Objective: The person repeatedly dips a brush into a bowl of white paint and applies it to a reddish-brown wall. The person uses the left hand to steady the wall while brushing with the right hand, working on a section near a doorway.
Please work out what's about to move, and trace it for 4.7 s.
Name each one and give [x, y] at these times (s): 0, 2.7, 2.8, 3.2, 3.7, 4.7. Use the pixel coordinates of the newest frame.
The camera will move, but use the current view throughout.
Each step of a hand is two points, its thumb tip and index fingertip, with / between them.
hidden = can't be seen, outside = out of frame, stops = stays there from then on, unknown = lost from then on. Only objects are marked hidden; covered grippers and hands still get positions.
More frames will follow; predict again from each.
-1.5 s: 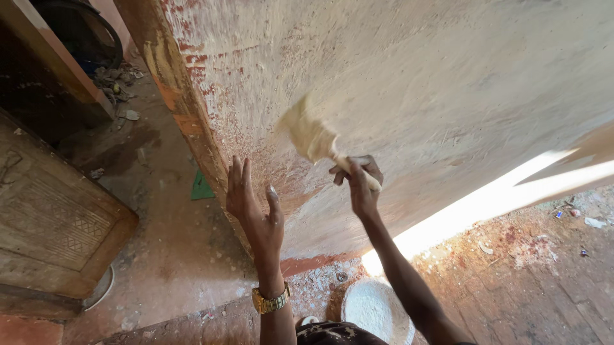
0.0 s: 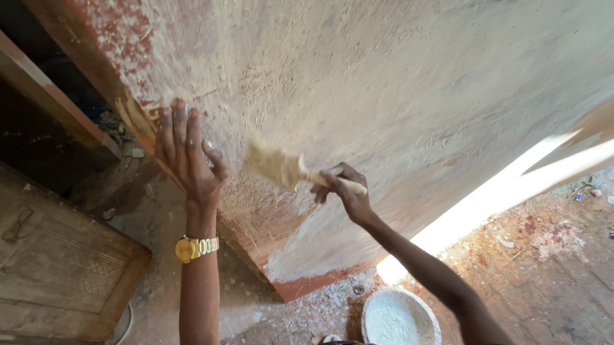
paint-covered wooden-handled brush: [296, 172] [343, 123] [375, 90] [351, 120] [484, 109] [343, 108]
left hand: [204, 139]/[192, 109] [213, 113]/[206, 77] [213, 113]/[206, 78] [220, 114]/[210, 76] [212, 118]/[209, 80] [216, 125]/[210, 85]
right hand: [338, 174]/[331, 176] [359, 142]/[359, 137] [386, 107]/[386, 99] [362, 154]/[366, 143] [459, 103]/[455, 96] [361, 148]/[357, 150]

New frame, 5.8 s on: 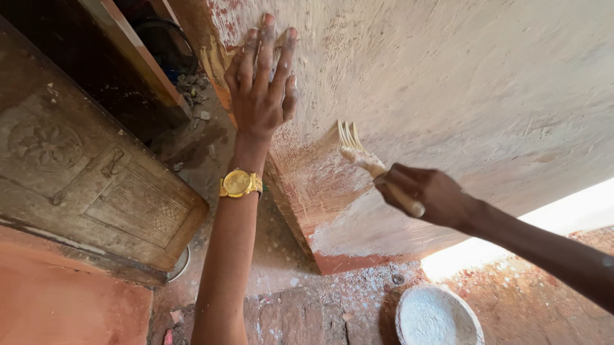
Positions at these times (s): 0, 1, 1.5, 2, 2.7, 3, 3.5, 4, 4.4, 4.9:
paint-covered wooden-handled brush: [369, 166] [437, 22] [378, 160] [448, 125] outside [356, 140] [593, 47] [447, 311] outside outside
left hand: [292, 77]/[292, 35] [294, 74]/[292, 34] [294, 73]/[296, 34] [291, 73]/[293, 39] [287, 76]/[298, 33] [286, 78]/[294, 31] [282, 73]/[288, 30] [284, 72]/[275, 27] [288, 155]/[276, 123] outside
right hand: [389, 186]/[381, 176] [511, 39]/[498, 48] [394, 163]/[390, 167] [538, 36]/[523, 26] outside [380, 148]/[376, 145] outside/[599, 85] [473, 329]/[460, 320] outside outside

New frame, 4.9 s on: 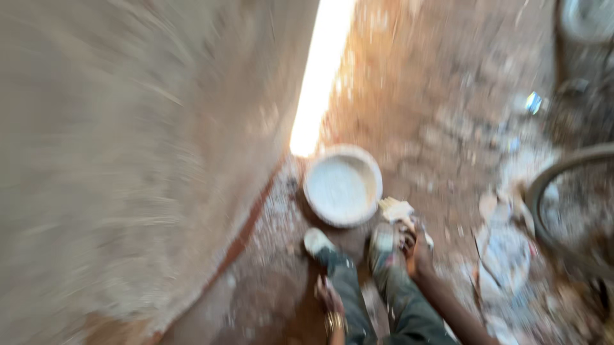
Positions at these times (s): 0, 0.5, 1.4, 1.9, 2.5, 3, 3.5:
paint-covered wooden-handled brush: [403, 217] [375, 200] [349, 203] [364, 196] [367, 193] [364, 191] [363, 165]
left hand: [327, 259]/[330, 263] [305, 238]/[298, 238] [347, 247]/[344, 244] [357, 250]/[354, 246] [341, 239]/[339, 236] [337, 253]/[336, 253] [307, 260]/[306, 256]
right hand: [421, 219]/[405, 219] [372, 198]/[374, 190] [345, 213]/[344, 201] [358, 204]/[358, 193] [361, 179]/[359, 189] [381, 180]/[365, 184] [378, 154]/[360, 162]

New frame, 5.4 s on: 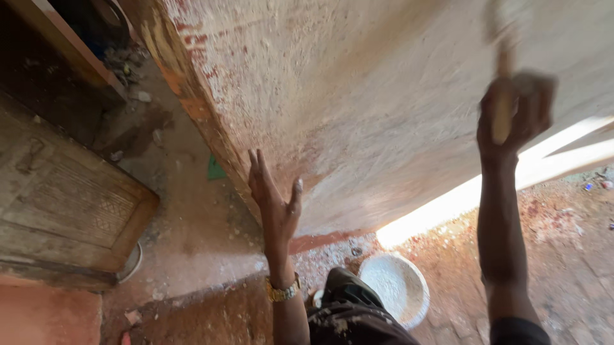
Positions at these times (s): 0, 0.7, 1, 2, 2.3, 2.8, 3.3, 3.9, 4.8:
paint-covered wooden-handled brush: [504, 58] [511, 73] [359, 157] [354, 156] [415, 112] [370, 149] [319, 193] [357, 116] [308, 178]
left hand: [299, 176]/[257, 149] [297, 185]/[288, 152] [298, 184]/[294, 155] [276, 185]/[272, 156] [275, 187]/[272, 162] [287, 185]/[285, 162] [289, 172]/[285, 144] [267, 164]/[254, 135] [254, 174]/[247, 152]
right hand: [481, 92]/[485, 100] [500, 111]/[505, 109] [379, 184]/[376, 171] [364, 179]/[362, 170] [414, 154]/[411, 150] [381, 170]/[377, 165] [339, 205]/[335, 196] [374, 158]/[369, 147] [335, 181]/[326, 182]

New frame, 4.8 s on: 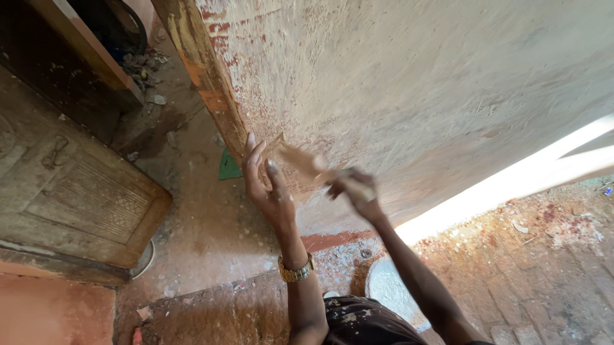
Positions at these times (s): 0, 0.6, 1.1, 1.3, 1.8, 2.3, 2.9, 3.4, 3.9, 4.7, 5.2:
paint-covered wooden-handled brush: [319, 171] [317, 166] [451, 65] [324, 158] [475, 75] [372, 115] [327, 167] [391, 95] [445, 63] [493, 34] [323, 159]
left hand: [268, 160]/[261, 140] [283, 150]/[270, 125] [282, 151]/[269, 128] [279, 151]/[264, 129] [286, 154]/[280, 133] [284, 161]/[277, 142] [299, 163]/[287, 138] [286, 158]/[272, 136] [303, 155]/[289, 131] [296, 162]/[283, 138] [290, 161]/[270, 136]
right hand: [345, 173]/[336, 174] [346, 175]/[335, 175] [464, 121]/[444, 114] [350, 170]/[339, 176] [486, 115]/[466, 108] [401, 127]/[389, 134] [352, 167]/[348, 171] [409, 125]/[410, 122] [459, 90]/[448, 97] [493, 72]/[477, 74] [345, 160]/[337, 165]

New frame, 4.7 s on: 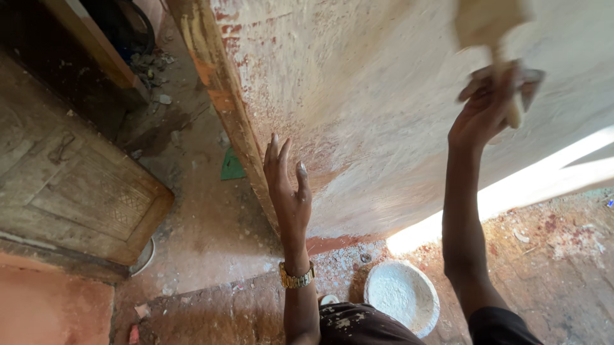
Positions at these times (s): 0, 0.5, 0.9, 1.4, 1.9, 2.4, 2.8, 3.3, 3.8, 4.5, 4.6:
paint-covered wooden-handled brush: [496, 43] [326, 161] [455, 42] [430, 48] [323, 145] [339, 118] [367, 133] [462, 89] [362, 154] [346, 151] [337, 173]
left hand: [300, 162]/[288, 139] [294, 161]/[275, 136] [296, 157]/[278, 134] [288, 154]/[272, 132] [280, 150]/[263, 127] [284, 161]/[268, 138] [293, 172]/[279, 144] [280, 120]/[284, 85] [286, 114]/[297, 88] [290, 118]/[301, 92] [288, 118]/[298, 93]
right hand: [496, 80]/[480, 82] [347, 163]/[340, 167] [468, 74]/[450, 82] [453, 77]/[435, 84] [352, 144]/[344, 150] [367, 123]/[365, 128] [396, 140]/[392, 143] [467, 127]/[462, 124] [377, 177]/[373, 174] [358, 183]/[358, 172] [346, 208]/[345, 196]

